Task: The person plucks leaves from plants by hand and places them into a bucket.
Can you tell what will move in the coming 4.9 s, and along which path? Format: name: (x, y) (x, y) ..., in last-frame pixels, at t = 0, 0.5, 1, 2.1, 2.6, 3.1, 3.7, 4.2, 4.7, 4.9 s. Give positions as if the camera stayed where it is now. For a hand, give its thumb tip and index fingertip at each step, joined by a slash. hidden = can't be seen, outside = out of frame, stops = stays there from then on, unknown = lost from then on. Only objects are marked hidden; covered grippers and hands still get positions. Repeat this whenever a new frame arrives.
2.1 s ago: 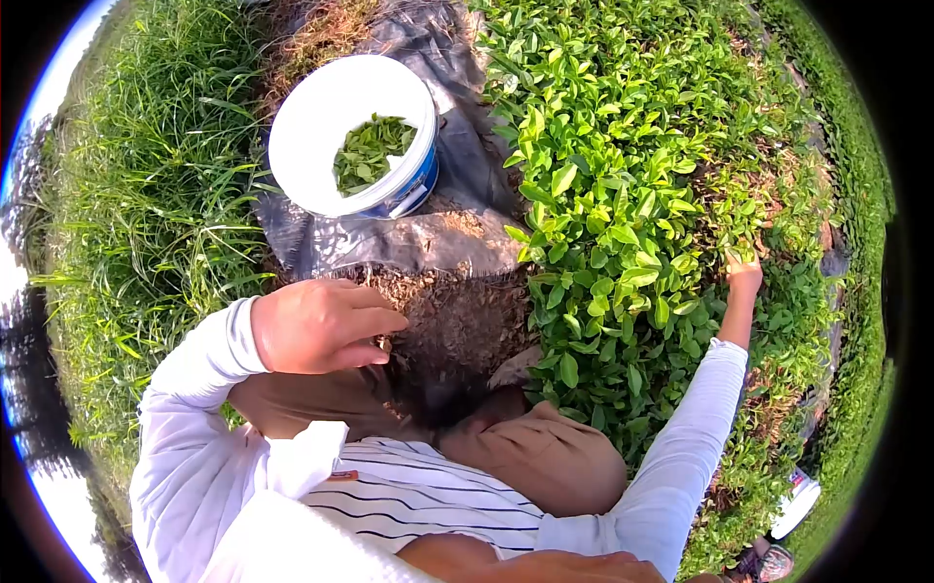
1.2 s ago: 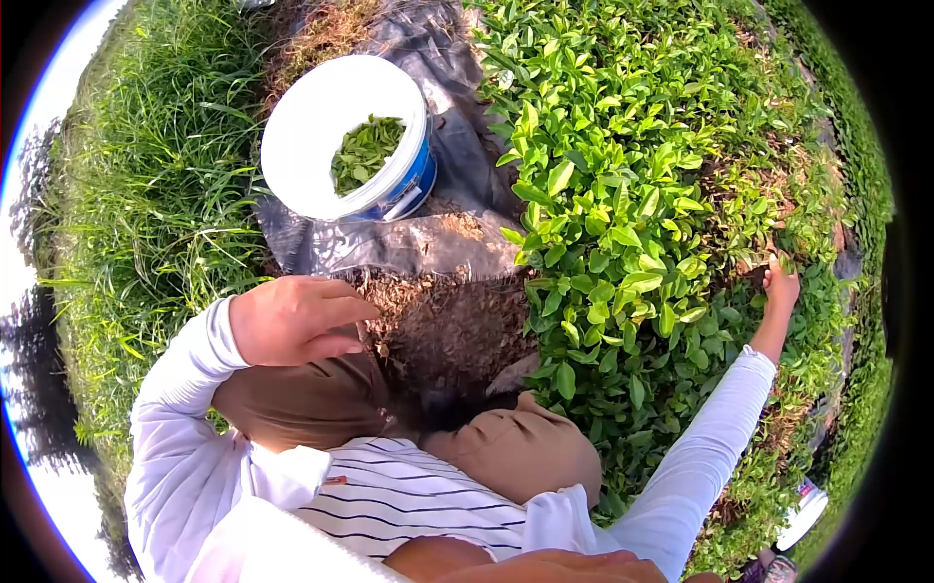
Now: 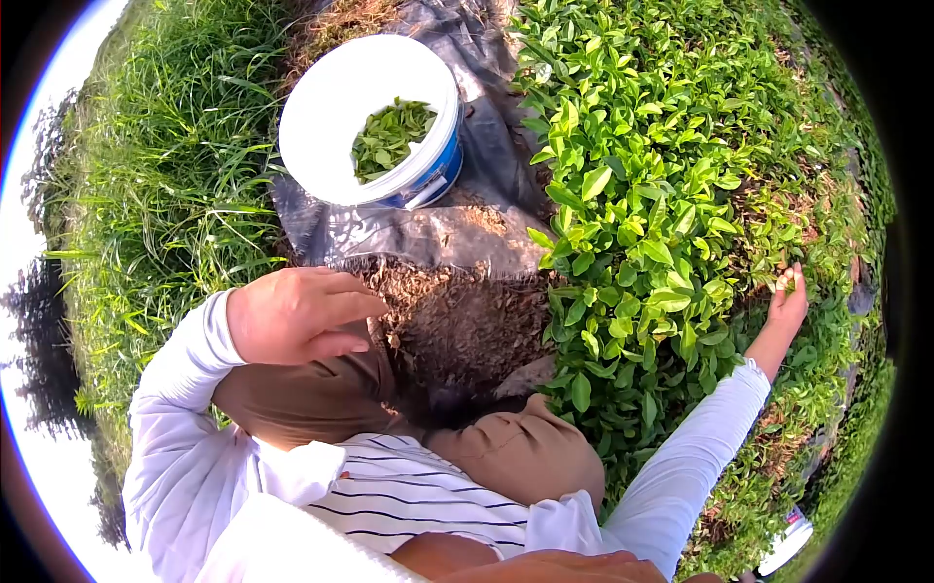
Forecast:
handful of green tea leaves: (788, 284) (782, 276) (779, 258) (790, 244) (815, 248) (788, 195) (804, 216) (793, 198) (802, 208) (803, 197)
right hand: (798, 265)/(793, 263) (795, 247)/(789, 250) (780, 225)/(781, 241) (802, 227)/(801, 226) (819, 218)/(814, 214) (787, 195)/(790, 177) (805, 185)/(803, 199) (780, 194)/(788, 201) (804, 183)/(807, 195) (794, 188)/(810, 187)

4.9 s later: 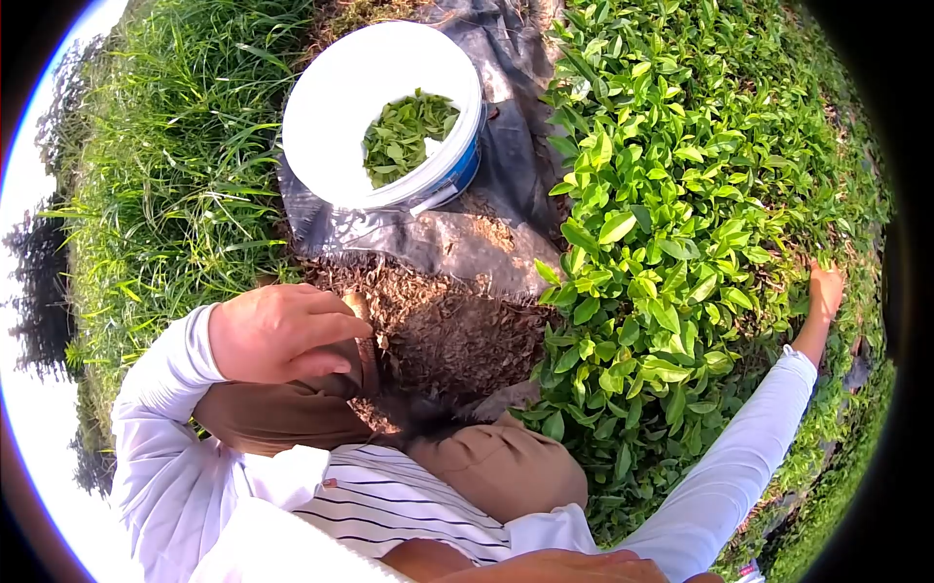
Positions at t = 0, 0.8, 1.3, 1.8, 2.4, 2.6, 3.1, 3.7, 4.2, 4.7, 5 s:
handful of green tea leaves: (823, 267) (296, 116) hidden hidden hidden hidden hidden hidden hidden hidden hidden
small bunch of green tea leaves: hidden hidden hidden hidden hidden hidden hidden hidden hidden (743, 413) (729, 358)
left hand: (340, 367)/(365, 329) (337, 451)/(372, 418) (297, 435)/(330, 408) (285, 427)/(314, 400) (125, 510)/(55, 465) unknown
right hand: (817, 256)/(832, 257) (314, 142)/(313, 86) (746, 227)/(737, 227) (777, 345)/(769, 349) (751, 399)/(752, 392) (729, 415)/(731, 402) (708, 431)/(715, 435) (709, 432)/(716, 435) (709, 392)/(721, 381) (729, 390)/(733, 390) (710, 346)/(722, 337)

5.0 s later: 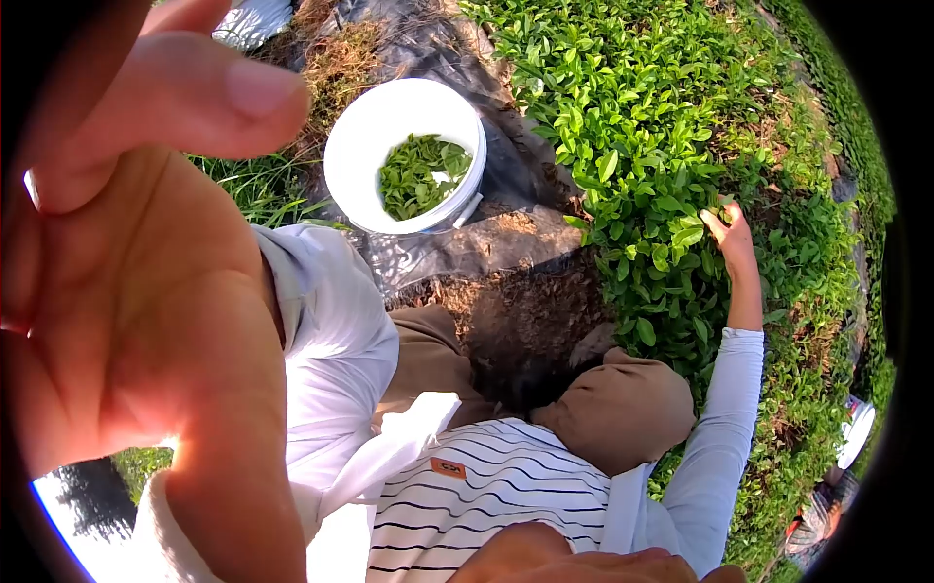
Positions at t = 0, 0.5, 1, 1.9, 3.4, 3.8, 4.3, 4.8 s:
small bunch of green tea leaves: (725, 214) (751, 229) (776, 234) (736, 291) (704, 261) (701, 246) (623, 249) (656, 260)
right hand: (708, 213)/(713, 204) (745, 225)/(745, 222) (764, 226)/(764, 222) (727, 281)/(731, 279) (686, 260)/(690, 250) (685, 250)/(687, 239) (619, 255)/(614, 232) (638, 253)/(652, 253)

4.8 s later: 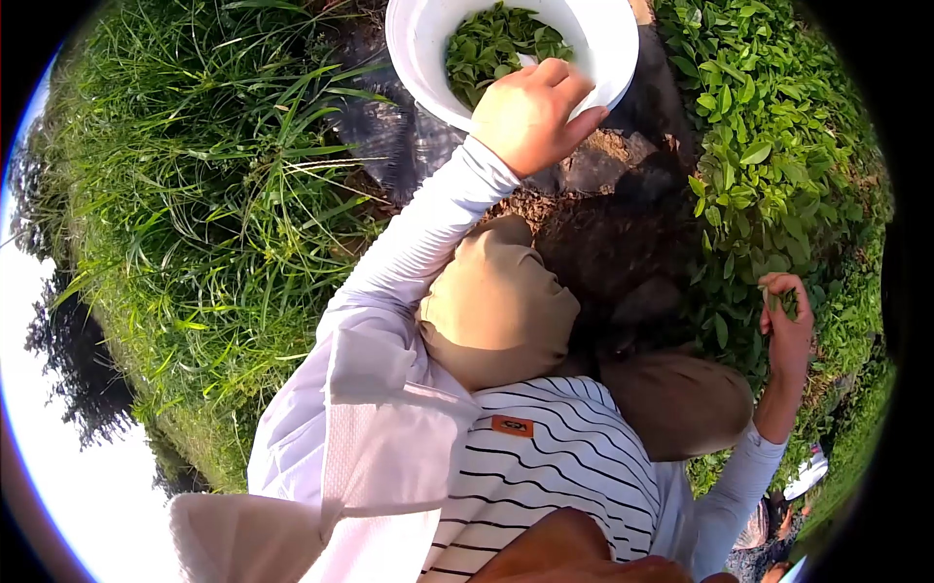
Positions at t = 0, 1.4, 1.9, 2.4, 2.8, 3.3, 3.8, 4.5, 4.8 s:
small bunch of green tea leaves: (779, 302) (724, 331) (737, 206) (789, 167) (760, 128) (724, 71) (736, 53) (757, 46) (744, 79)
green tea leaf sprig: hidden hidden hidden hidden (722, 114) (697, 154) (639, 189) (500, 141) hidden
left hand: (597, 112)/(587, 89) (670, 271)/(675, 269) (675, 188)/(678, 181) (656, 157)/(663, 154) (730, 126)/(715, 112) (710, 165)/(692, 157) (646, 197)/(652, 193) (531, 121)/(525, 103) (525, 159)/(523, 70)
right hand: (767, 283)/(777, 290) (715, 318)/(713, 316) (728, 199)/(739, 187) (756, 146)/(763, 150) (737, 113)/(747, 118) (702, 68)/(711, 59) (697, 51)/(706, 48) (746, 46)/(749, 23) (736, 72)/(741, 73)

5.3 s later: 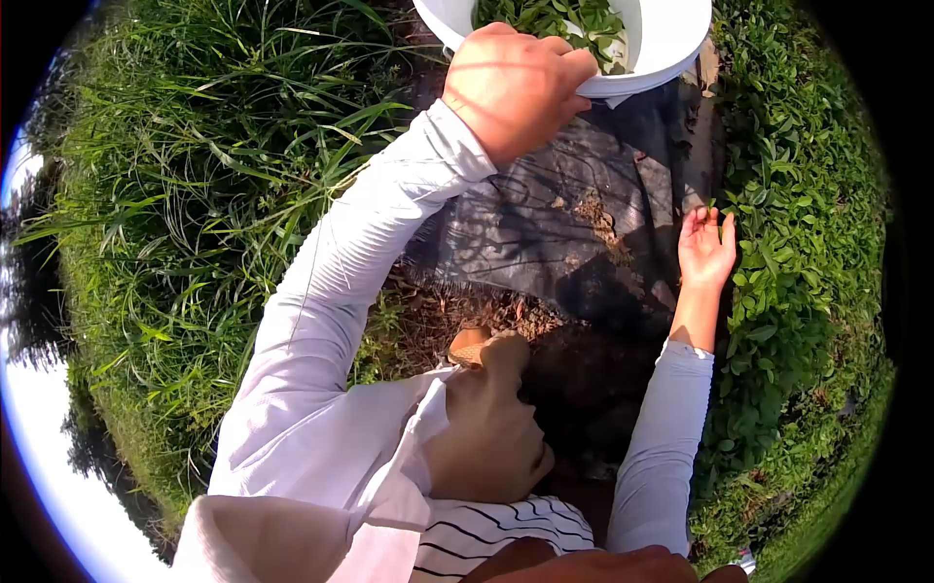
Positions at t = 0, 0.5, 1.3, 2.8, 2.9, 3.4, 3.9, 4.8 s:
white and blue plastic bucket: (569, 26) (612, 20) (610, 15) (611, 14) (606, 16) (609, 17) (608, 20) (604, 29)
small bunch of green tea leaves: (711, 224) (724, 216) (699, 168) outside outside hidden hidden hidden
left hand: (587, 105)/(576, 71) (595, 26)/(594, 14) (607, 24)/(601, 7) (609, 35)/(612, 13) (611, 37)/(611, 16) (602, 31)/(599, 22) (612, 37)/(602, 23) (621, 32)/(621, 17)
right hand: (727, 216)/(714, 213) (736, 206)/(732, 202) (714, 156)/(706, 151) unknown

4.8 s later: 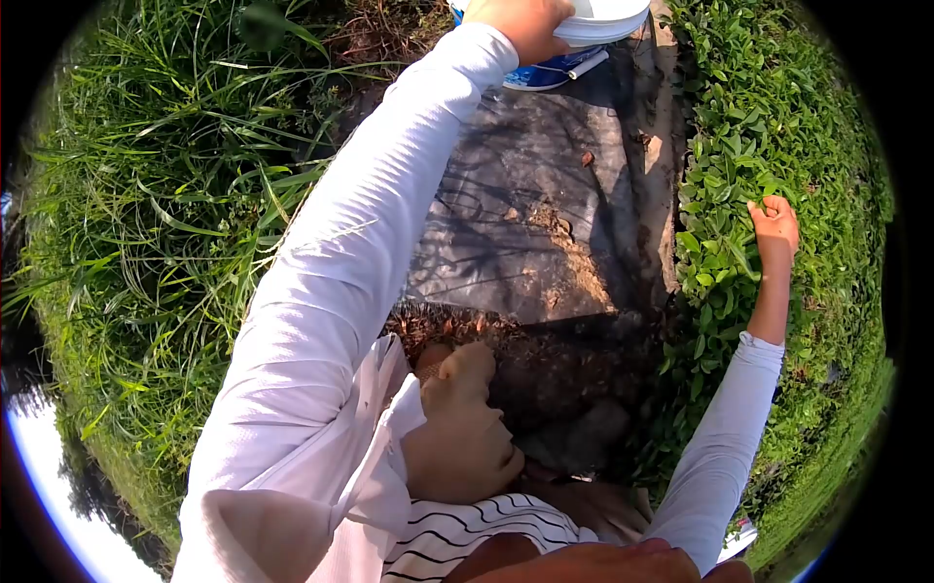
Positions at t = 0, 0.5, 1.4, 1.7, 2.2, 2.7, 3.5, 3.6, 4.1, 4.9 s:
white and blue plastic bucket: (552, 29) (553, 27) (553, 38) (555, 44) (556, 48) stops
few green tea leaves: (768, 208) (766, 225) (806, 267) (782, 233) (806, 244) (786, 244) (779, 268) (776, 272) (781, 279) (794, 281)
left hand: (568, 36)/(569, 18) (564, 35)/(562, 18) (546, 43)/(540, 25) (552, 44)/(545, 29) (564, 47)/(558, 28) (556, 44)/(548, 26) stops
right hand: (755, 204)/(767, 202) (772, 203)/(770, 196) (818, 246)/(814, 231) (782, 228)/(779, 218) (810, 211)/(805, 205) (778, 252)/(785, 253) (775, 268)/(783, 272) (771, 269)/(780, 272) (776, 274)/(784, 280) (791, 282)/(798, 288)

